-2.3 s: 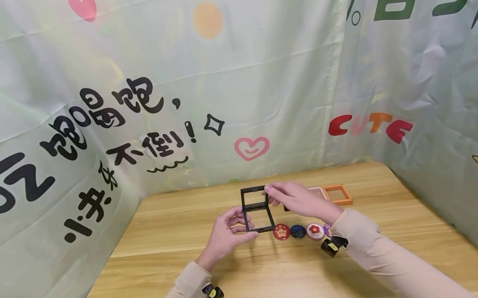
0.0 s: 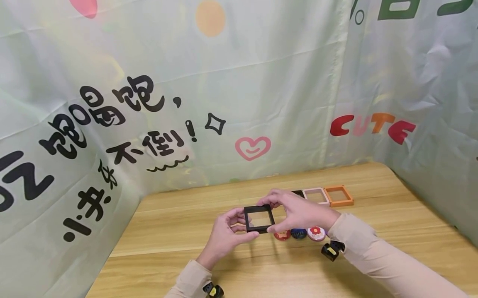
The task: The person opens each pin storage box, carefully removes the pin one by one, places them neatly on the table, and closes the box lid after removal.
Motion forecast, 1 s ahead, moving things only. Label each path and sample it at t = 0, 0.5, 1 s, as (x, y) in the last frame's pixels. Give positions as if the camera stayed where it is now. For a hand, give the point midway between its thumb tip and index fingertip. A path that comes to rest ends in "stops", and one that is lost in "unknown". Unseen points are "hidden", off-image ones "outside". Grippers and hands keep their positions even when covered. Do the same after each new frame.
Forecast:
black square pin box with clear window: (259, 219) (263, 217) (266, 203)
left hand: (259, 222) (265, 221) (269, 206)
right hand: (266, 219) (270, 218) (285, 206)

